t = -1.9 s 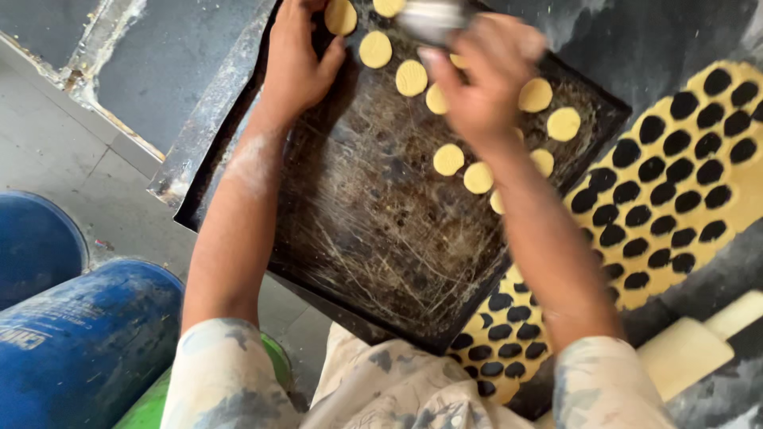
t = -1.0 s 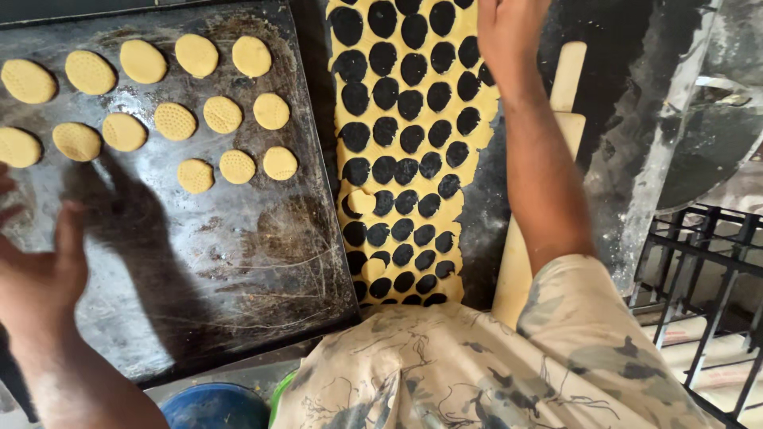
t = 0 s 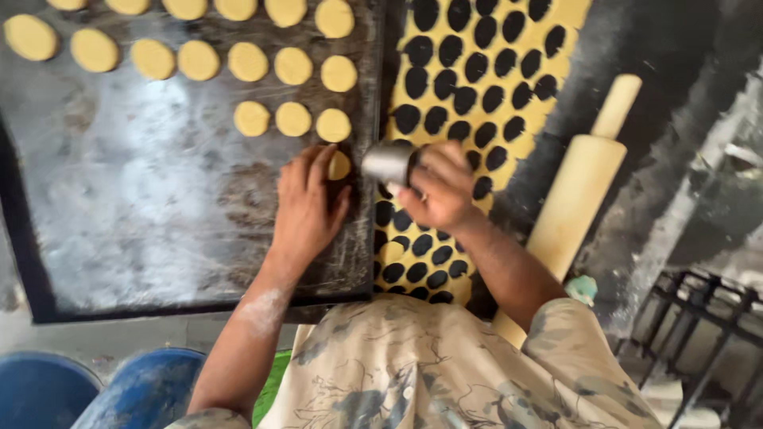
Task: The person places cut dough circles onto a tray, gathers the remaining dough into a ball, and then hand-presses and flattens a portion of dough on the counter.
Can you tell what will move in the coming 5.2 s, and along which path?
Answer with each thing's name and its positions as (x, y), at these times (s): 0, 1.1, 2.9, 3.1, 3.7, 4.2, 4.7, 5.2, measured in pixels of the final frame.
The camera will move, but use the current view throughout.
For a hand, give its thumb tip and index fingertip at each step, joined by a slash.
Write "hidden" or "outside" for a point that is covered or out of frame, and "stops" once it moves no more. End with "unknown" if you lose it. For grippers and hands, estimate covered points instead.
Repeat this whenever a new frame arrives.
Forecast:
metal round cutter: (389, 163) hidden hidden hidden (385, 183) (425, 254) (434, 251) (410, 271)
dark baking tray: (191, 143) (191, 143) (191, 143) (191, 143) (191, 143) (191, 143) (238, 149) (246, 145)
grey metal baking tray: (25, 268) (25, 268) (25, 268) (25, 268) (25, 268) (25, 268) (25, 268) (224, 328)
yellow dough circle: (337, 166) (353, 196) stops
yellow dough circle: hidden hidden (299, 184) (313, 199) stops
left hand: (345, 190)/(328, 142) (328, 174)/(314, 145) (294, 195)/(285, 171) (258, 196)/(241, 176) (209, 243)/(176, 231) (168, 347)/(168, 345) (249, 304)/(273, 311) (203, 345)/(215, 336)
right hand: (395, 176)/(402, 162) (595, 26)/(595, 32) (599, 24)/(596, 41) outside/(605, 15) (389, 187)/(385, 177) (439, 251)/(422, 243) (448, 233)/(435, 221) (435, 244)/(419, 237)

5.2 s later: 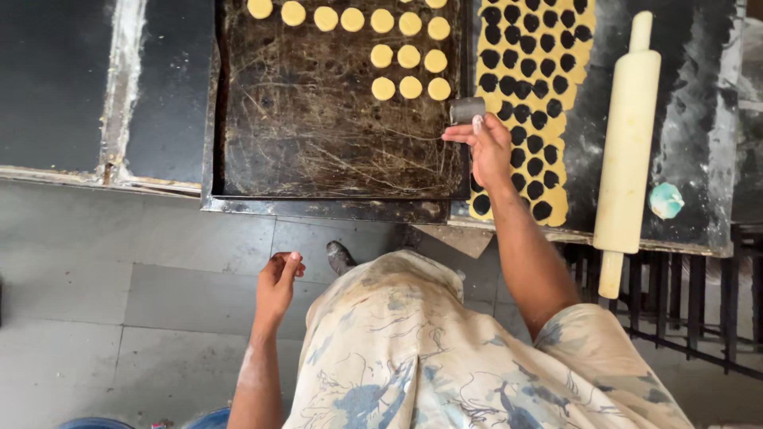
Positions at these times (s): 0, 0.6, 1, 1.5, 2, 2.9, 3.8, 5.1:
metal round cutter: (466, 111) (398, 79) (314, 97) (221, 125) stops
dark baking tray: (340, 77) (276, 64) (223, 54) (184, 71) stops
grey metal baking tray: (322, 209) (268, 179) (198, 179) stops
large piece of yellow dough: (528, 95) (528, 95) (528, 95) (513, 115) (548, 112) (548, 112) (529, 134) (533, 71)
cream rolling pin: (627, 151) (627, 151) (627, 151) (627, 151) (622, 143) (689, 61) (661, 29) (661, 29)
left hand: (295, 254)/(301, 259) (349, 249)/(345, 250) (352, 251)/(348, 248) (381, 232)/(378, 226) (485, 181)/(480, 175) (445, 191)/(443, 188) (413, 179)/(422, 173) (443, 111)/(443, 100)
right hand: (479, 117)/(466, 115) (410, 89)/(401, 92) (328, 115)/(325, 108) (539, 179)/(547, 171) (573, 255)/(579, 262) (669, 125)/(670, 121) (507, 198)/(541, 177) (548, 135)/(585, 120)

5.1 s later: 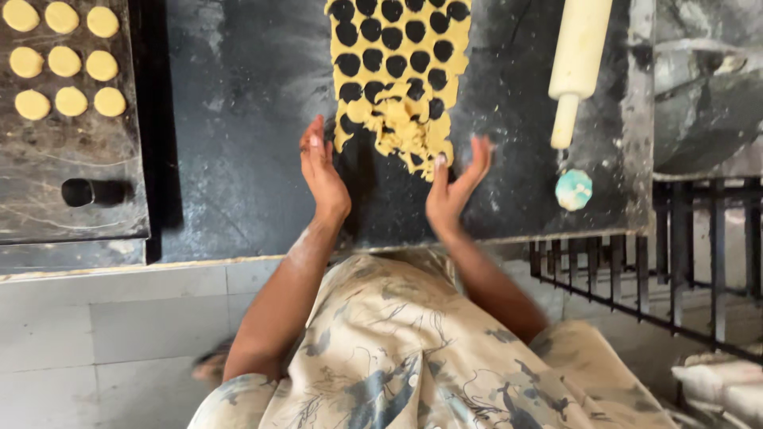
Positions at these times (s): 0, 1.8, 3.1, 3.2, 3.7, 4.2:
large piece of yellow dough: (397, 83) (385, 45) (368, 69) (358, 64) (357, 59) (365, 119)
left hand: (315, 138)/(321, 122) outside (347, 39)/(348, 23) (312, 56)/(320, 40) (297, 168)/(301, 155) (269, 237)/(273, 229)
right hand: (434, 150)/(469, 130) outside (368, 44)/(362, 22) (353, 85)/(355, 37) (331, 57)/(338, 35) (362, 83)/(367, 58)

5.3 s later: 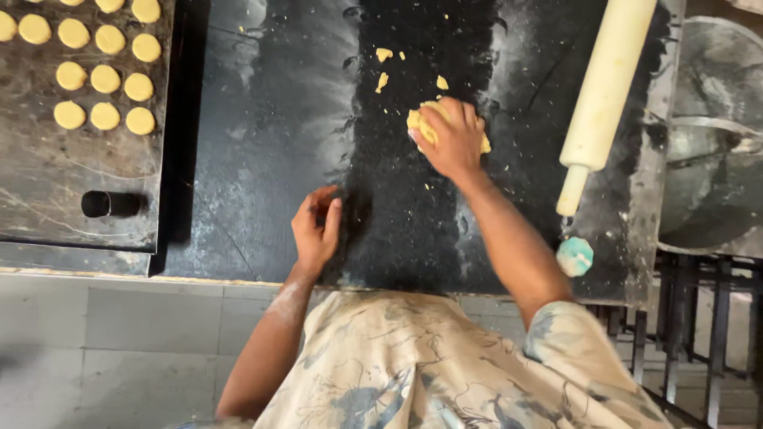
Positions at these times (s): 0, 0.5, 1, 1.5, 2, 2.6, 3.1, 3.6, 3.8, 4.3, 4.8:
large piece of yellow dough: (444, 129) (401, 54) (391, 193) (382, 206) (421, 199) (504, 110) outside (311, 91) (385, 132) (455, 127) (410, 214)
left hand: (337, 201)/(332, 191) (359, 217)/(350, 209) (337, 209)/(337, 205) (323, 207)/(322, 205) (320, 210)/(319, 208) (325, 205)/(322, 203) (329, 200)/(321, 197) (325, 206)/(319, 204) (323, 204)/(318, 202) (326, 191)/(327, 191) (274, 299)/(290, 293)
right hand: (410, 131)/(418, 109) (368, 61)/(371, 40) (378, 258)/(373, 216) (354, 222)/(350, 203) (384, 221)/(412, 175) (482, 106)/(493, 92) (342, 8)/outside (296, 105)/(292, 82) (369, 147)/(372, 128) (436, 121)/(447, 104) (387, 217)/(395, 202)

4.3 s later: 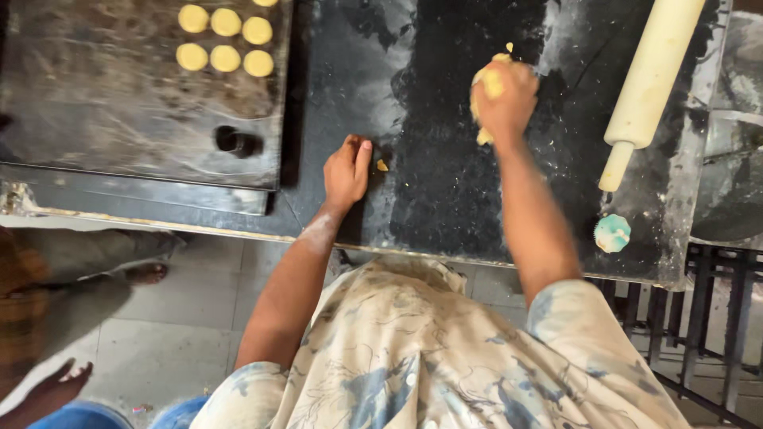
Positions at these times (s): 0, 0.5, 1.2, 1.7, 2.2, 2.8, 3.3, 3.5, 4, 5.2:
large piece of yellow dough: (494, 91) (448, 169) (436, 141) (475, 24) (425, 185) (407, 226) (453, 192) (433, 201) (408, 220) (397, 217)
left hand: (366, 142)/(365, 145) (313, 239)/(327, 237) (355, 229)/(363, 232) (350, 224)/(358, 223) (349, 232)/(358, 233) (330, 241)/(343, 242) (339, 238)/(350, 240) (329, 233)/(343, 235) (338, 256)/(348, 257) (322, 255)/(336, 253)
right hand: (476, 83)/(489, 66) (423, 173)/(434, 156) (418, 141)/(429, 119) (445, 31)/(459, 0) (398, 235)/(396, 198) (359, 234)/(380, 204) (479, 187)/(464, 153) (443, 202)/(447, 175) (378, 215)/(387, 204) (363, 227)/(382, 197)

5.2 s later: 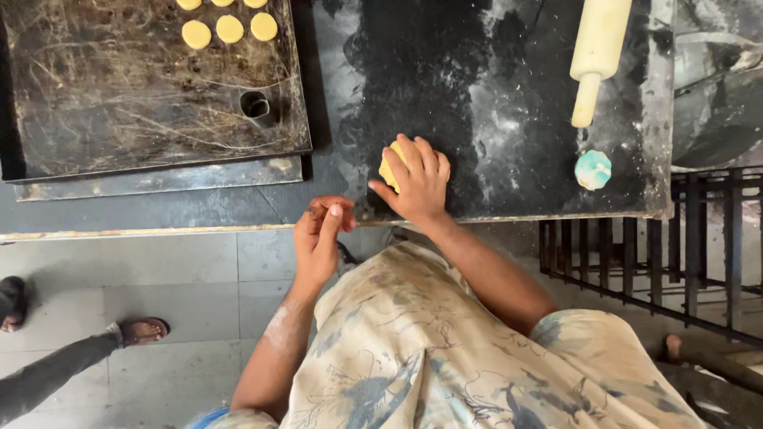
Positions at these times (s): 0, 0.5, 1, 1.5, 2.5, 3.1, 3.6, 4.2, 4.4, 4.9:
large piece of yellow dough: (403, 166) (450, 118) (435, 151) (423, 180) (425, 116) (381, 165) (401, 127) (401, 183) (392, 208) (421, 161)
left hand: (334, 206)/(347, 205) (346, 204)/(363, 204) (362, 210)/(372, 207) (355, 228)/(357, 223) (341, 233)/(347, 229) (338, 222)/(344, 219) (333, 218)/(341, 216) (328, 221)/(338, 219) (327, 224)/(337, 221) (348, 231)/(360, 227)
right hand: (370, 180)/(386, 147) (449, 138)/(461, 99) (378, 144)/(404, 99) (390, 215)/(406, 170) (423, 136)/(438, 95) (352, 188)/(365, 139) (375, 87)/(400, 41) (382, 190)/(396, 148) (363, 222)/(377, 189) (389, 199)/(405, 149)

